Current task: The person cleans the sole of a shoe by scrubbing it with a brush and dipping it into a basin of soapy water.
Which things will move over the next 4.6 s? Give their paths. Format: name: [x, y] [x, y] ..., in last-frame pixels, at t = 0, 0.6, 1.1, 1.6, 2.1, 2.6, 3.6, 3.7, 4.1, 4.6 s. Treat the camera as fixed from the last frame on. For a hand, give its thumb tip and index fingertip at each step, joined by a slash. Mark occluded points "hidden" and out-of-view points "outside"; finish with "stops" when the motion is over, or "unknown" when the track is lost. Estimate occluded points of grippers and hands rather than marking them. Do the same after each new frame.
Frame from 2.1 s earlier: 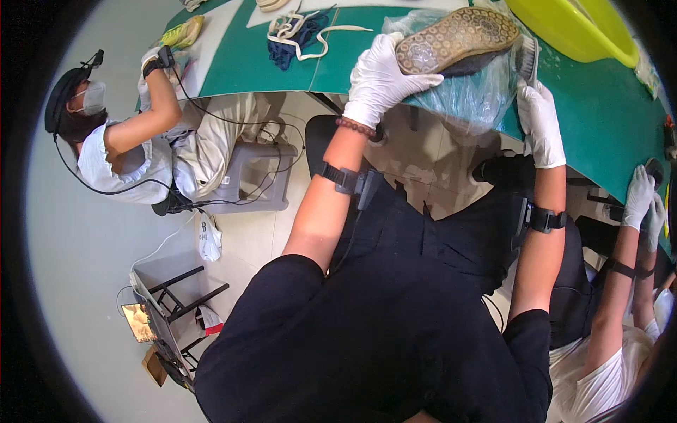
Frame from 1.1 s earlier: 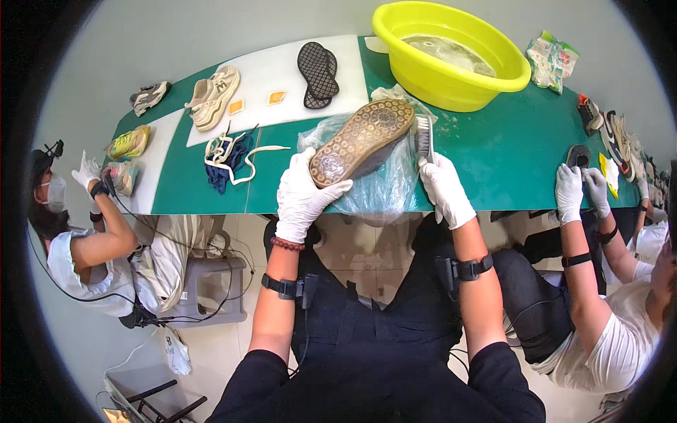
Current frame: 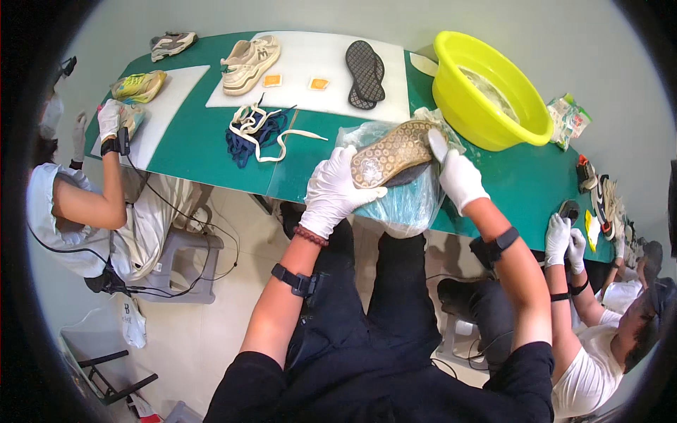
grey scrubbing brush: [441, 151] [460, 140] [455, 137] [413, 132] [419, 133] [413, 131] [416, 123] [411, 123] [414, 125] [405, 132]
left hand: [381, 192]/[354, 150] [383, 191]/[355, 147] [383, 189]/[355, 147] [380, 188]/[353, 148] [386, 185]/[356, 145] [386, 187]/[357, 147] [391, 185]/[359, 140] [387, 185]/[354, 140] [386, 184]/[355, 134] [382, 185]/[350, 142]
right hand: [448, 164]/[450, 162] [464, 153]/[464, 152] [460, 148]/[458, 148] [423, 147]/[421, 147] [433, 147]/[430, 145] [425, 143]/[423, 143] [431, 138]/[429, 134] [426, 140]/[424, 134] [422, 139]/[422, 135] [417, 146]/[415, 144]

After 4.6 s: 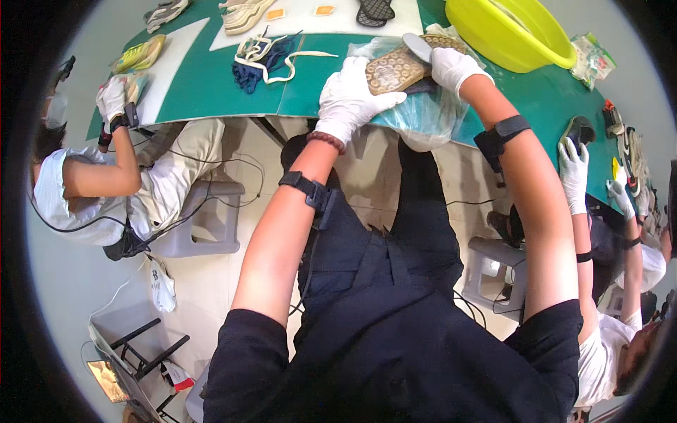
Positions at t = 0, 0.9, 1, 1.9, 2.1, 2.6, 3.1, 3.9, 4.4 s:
grey scrubbing brush: [424, 52] [417, 72] [408, 80] [408, 75] [452, 52] [457, 53] [415, 78] [479, 86] [475, 88]
dark shoe with tan patterned sole: [407, 69] [420, 69] [420, 67] [418, 65] [420, 73] [422, 71] [425, 63] [411, 63] [414, 65]
left hand: [403, 100]/[367, 61] [405, 103]/[375, 65] [405, 103]/[375, 65] [404, 105]/[372, 66] [412, 104]/[380, 66] [410, 106]/[378, 68] [408, 102]/[376, 64] [396, 88]/[361, 50] [381, 95]/[333, 50]
right hand: [438, 65]/[435, 64] [431, 78]/[433, 81] [425, 82]/[428, 86] [427, 77]/[430, 77] [464, 65]/[464, 67] [469, 65]/[469, 68] [423, 97]/[428, 64] [483, 104]/[491, 89] [481, 106]/[489, 93]

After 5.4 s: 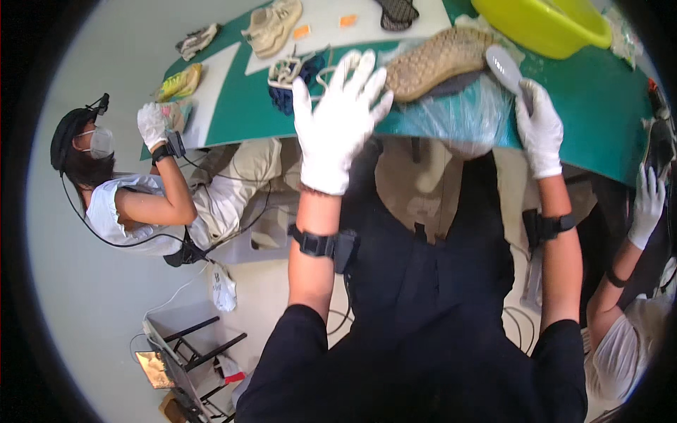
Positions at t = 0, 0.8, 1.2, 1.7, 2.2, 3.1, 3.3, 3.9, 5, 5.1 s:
grey scrubbing brush: [511, 78] [505, 74] [506, 82] [505, 80] [505, 77] [499, 84] [491, 86] [492, 84] [500, 82] [502, 81]
left hand: [293, 83]/[352, 55] outside outside outside outside [509, 9]/outside [499, 31]/[481, 10] [494, 17]/outside [504, 13]/outside outside
right hand: [521, 98]/[523, 82] [515, 92]/[518, 79] [514, 101]/[518, 85] [512, 99]/[515, 86] [512, 97]/[517, 85] [504, 110]/[507, 92] [503, 110]/[503, 93] [503, 113]/[506, 89] [509, 107]/[511, 92] [510, 105]/[514, 90]

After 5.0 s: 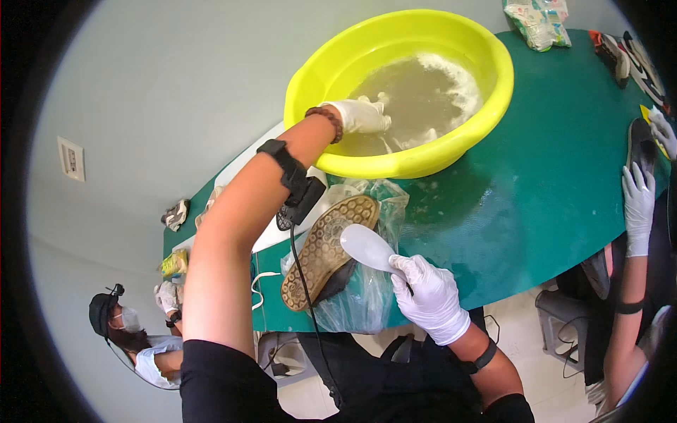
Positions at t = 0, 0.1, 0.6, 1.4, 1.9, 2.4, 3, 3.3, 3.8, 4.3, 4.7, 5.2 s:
grey scrubbing brush: [380, 255] [382, 253] [386, 247] [384, 248] [385, 249] [386, 249] [384, 247] [380, 248] [387, 241] stops
left hand: [391, 120]/[378, 101] [393, 90]/[394, 85] [355, 64]/[347, 86] [340, 68]/[332, 83] [357, 68]/[371, 68] [347, 62]/[345, 80] [329, 63]/[322, 78] [339, 71]/[338, 83] [339, 80]/[346, 91] [352, 83]/[342, 70] [358, 91]/[351, 101] [344, 89]/[343, 98]
right hand: [397, 277]/[394, 262] [397, 275]/[396, 259] [402, 268]/[402, 254] [402, 269]/[401, 254] [404, 271]/[403, 254] [404, 270]/[403, 254] [404, 270]/[403, 255] [402, 269]/[401, 255] [405, 262]/[406, 247] stops

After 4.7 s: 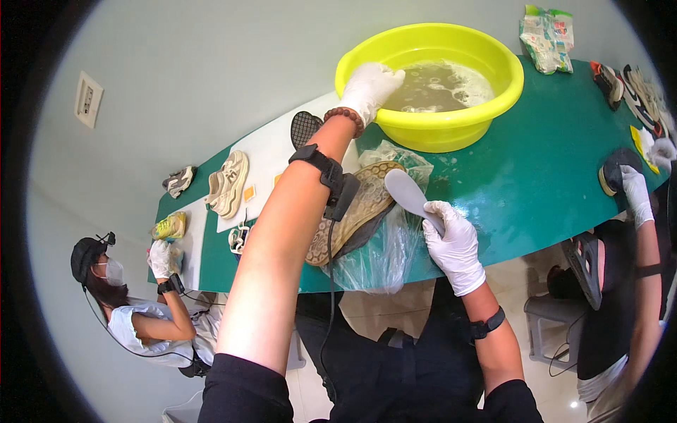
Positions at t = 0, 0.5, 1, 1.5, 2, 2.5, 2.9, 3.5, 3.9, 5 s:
left hand: [403, 75]/[392, 84] [390, 73]/[385, 81] [413, 77]/[389, 46] [422, 87]/[393, 64] [396, 61]/[396, 82] [400, 72]/[393, 73] [405, 74]/[396, 83] [400, 65]/[390, 74] [279, 117]/[315, 99] [262, 195]/[289, 159]

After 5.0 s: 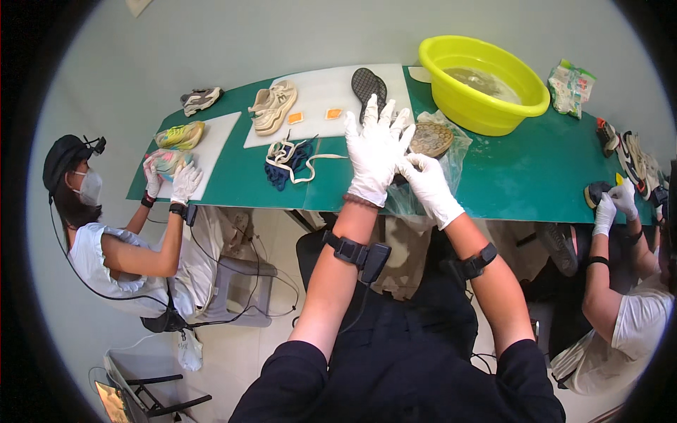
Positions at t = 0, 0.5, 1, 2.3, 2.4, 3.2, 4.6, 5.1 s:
grey scrubbing brush: hidden [430, 139] [412, 131] [411, 119] [413, 117] [416, 121] [437, 101] [426, 114]
left hand: [347, 112]/[376, 94] [365, 103]/[369, 87] [380, 103]/[370, 103] [405, 135]/[396, 101] [406, 135]/[401, 103] [394, 93]/[400, 83] [430, 110]/[430, 76] [402, 79]/[375, 74]
right hand: [395, 163]/[393, 168] [410, 163]/[410, 160] [397, 164]/[398, 164] [402, 159]/[402, 151] [405, 156]/[405, 148] [410, 163]/[410, 155] [421, 140]/[423, 133] [404, 162]/[409, 155]

